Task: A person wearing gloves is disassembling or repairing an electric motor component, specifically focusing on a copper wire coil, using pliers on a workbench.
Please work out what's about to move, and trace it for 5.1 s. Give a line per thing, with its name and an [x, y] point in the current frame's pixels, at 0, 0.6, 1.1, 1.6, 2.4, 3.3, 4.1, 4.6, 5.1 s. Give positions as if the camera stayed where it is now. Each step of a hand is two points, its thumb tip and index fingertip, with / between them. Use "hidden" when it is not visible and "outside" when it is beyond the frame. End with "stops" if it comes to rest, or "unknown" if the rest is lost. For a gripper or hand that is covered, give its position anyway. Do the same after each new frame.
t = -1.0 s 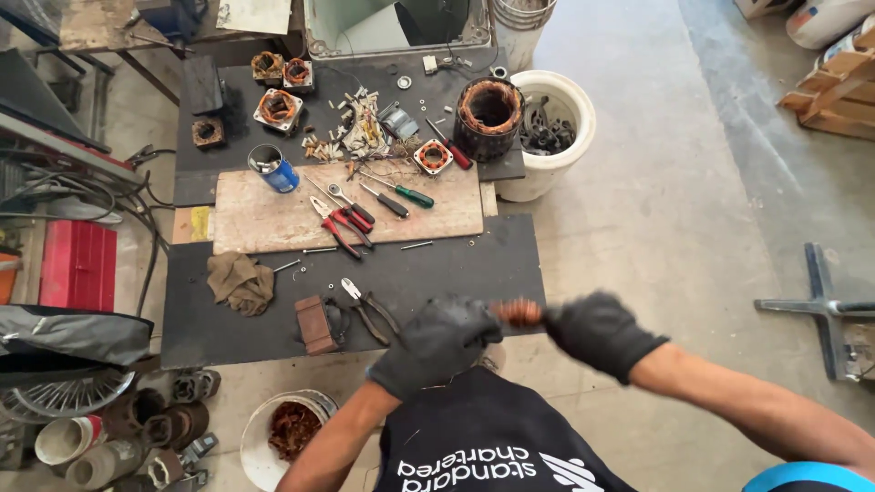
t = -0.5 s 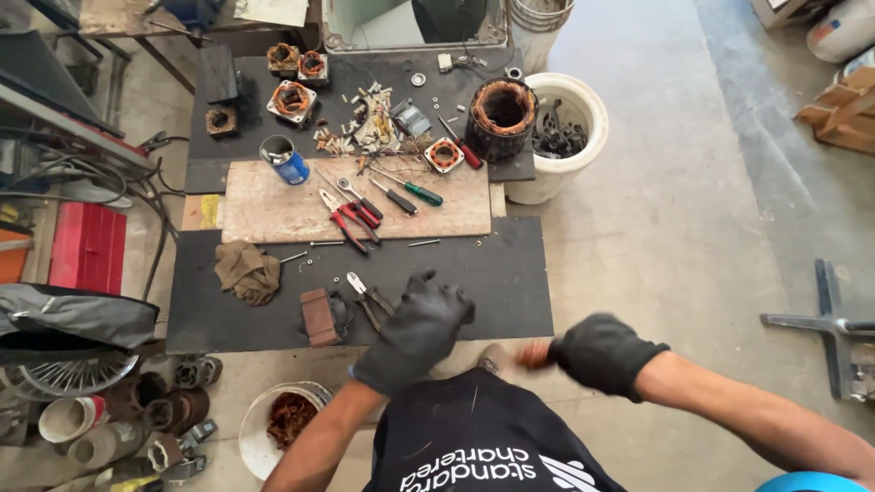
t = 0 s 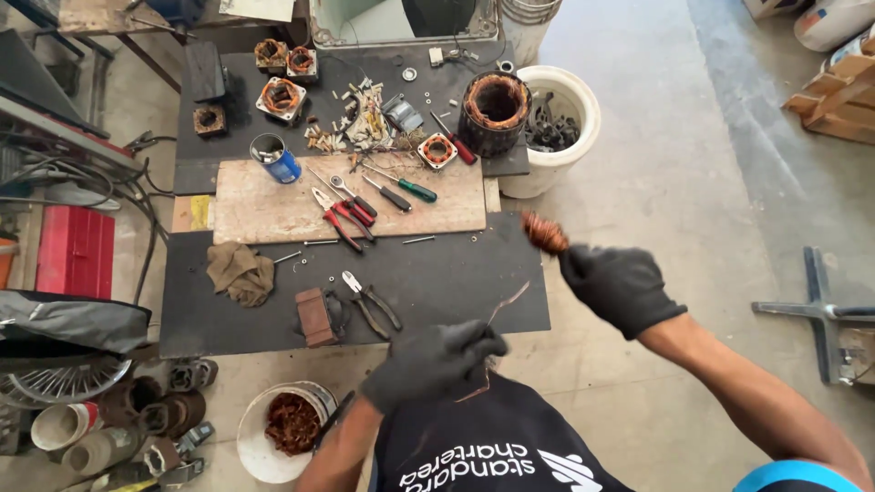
copper wire bundle: [544, 234] [509, 346] [501, 354] [505, 354] [505, 327] [499, 327] [505, 290] [498, 315] [499, 291]
left hand: [495, 346]/[491, 347] [475, 339]/[480, 319] [476, 329]/[477, 331] [479, 320]/[486, 321] [500, 330]/[515, 304] [477, 314]/[497, 297] [507, 316]/[508, 328] [503, 319]/[490, 299] [502, 307]/[494, 266]
right hand: [563, 266]/[577, 269] [538, 350]/[546, 345] [529, 361]/[533, 353] [532, 330]/[549, 332] [528, 345]/[532, 333] [512, 301]/[506, 289] [534, 271]/[521, 266] [513, 289]/[511, 284] [510, 261]/[492, 251]

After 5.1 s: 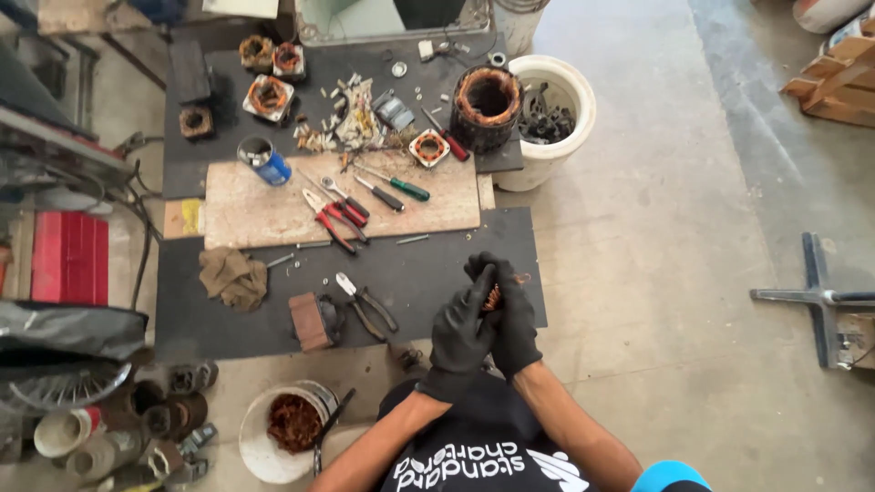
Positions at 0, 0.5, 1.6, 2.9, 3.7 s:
copper wire bundle: [492, 297] [556, 313] [562, 263] [590, 387] hidden
left hand: [496, 312]/[486, 271] [528, 322]/[539, 306] [550, 294]/[533, 251] [438, 302]/[443, 289] [483, 322]/[484, 308]
right hand: [502, 266]/[484, 255] [576, 279]/[559, 311] [598, 262]/[561, 225] [589, 348]/[584, 352] [570, 397]/[570, 407]

